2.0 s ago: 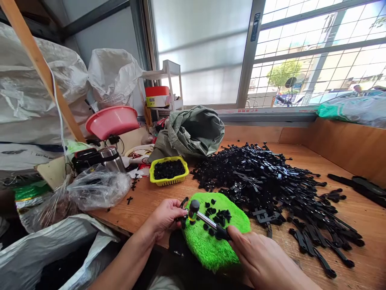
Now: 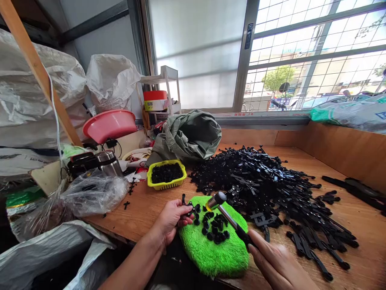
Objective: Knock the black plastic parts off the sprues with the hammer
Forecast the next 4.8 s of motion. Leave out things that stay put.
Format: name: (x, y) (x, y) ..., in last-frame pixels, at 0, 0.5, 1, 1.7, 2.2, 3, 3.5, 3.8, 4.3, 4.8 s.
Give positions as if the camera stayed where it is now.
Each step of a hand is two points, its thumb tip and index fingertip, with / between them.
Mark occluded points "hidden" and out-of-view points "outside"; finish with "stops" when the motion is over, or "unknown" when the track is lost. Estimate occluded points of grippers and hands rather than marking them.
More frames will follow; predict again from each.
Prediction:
small mallet with yellow and black head: (230, 219) (215, 221) (217, 214) (231, 213) (230, 211) (229, 209) (223, 216) (217, 218) (215, 221) (215, 222)
right hand: (254, 250)/(240, 236) (242, 236)/(236, 239) (240, 237)/(233, 235) (248, 234)/(238, 228) unknown

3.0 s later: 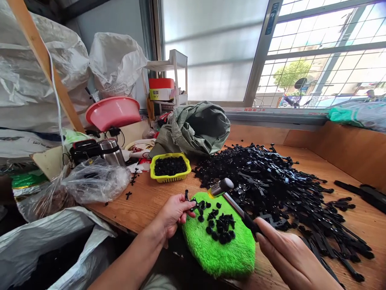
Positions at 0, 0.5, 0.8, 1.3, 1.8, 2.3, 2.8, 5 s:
small mallet with yellow and black head: (239, 209) (232, 216) (225, 217) (222, 220) (222, 222) (224, 219) (219, 222) (255, 213)
black plastic cross-shaped sprue: (191, 201) (192, 202) (192, 202) (192, 201) (192, 199) (194, 199) (193, 199) (205, 201)
left hand: (197, 202)/(191, 205) (199, 202)/(191, 204) (198, 204)/(190, 204) (200, 203)/(190, 202) (202, 203)/(191, 202) (203, 203)/(191, 201) (202, 204)/(189, 201) (208, 198)/(211, 201)
right hand: (262, 236)/(248, 231) (262, 245)/(246, 240) (251, 232)/(243, 223) (254, 242)/(243, 242) (253, 244)/(241, 239) (251, 241)/(243, 245) (246, 243)/(242, 247) (280, 235)/(267, 231)

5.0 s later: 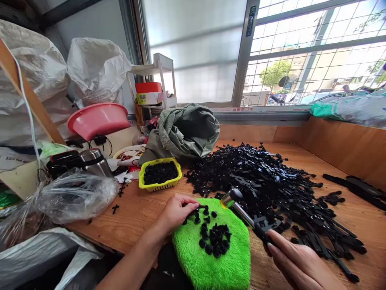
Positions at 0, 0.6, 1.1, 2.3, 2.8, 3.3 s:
small mallet with yellow and black head: (247, 218) (224, 214) (224, 213) (233, 229) (239, 224) (245, 218)
black plastic cross-shaped sprue: (197, 208) (196, 207) (196, 208) (188, 193) (196, 195) (198, 196)
left hand: (199, 205)/(202, 207) (197, 205)/(203, 208) (197, 206)/(202, 211) (193, 195)/(187, 192) (204, 199)/(198, 193) (206, 199)/(197, 194)
right hand: (272, 243)/(260, 236) (249, 227)/(246, 235) (247, 231)/(242, 234) (263, 249)/(248, 246) unknown

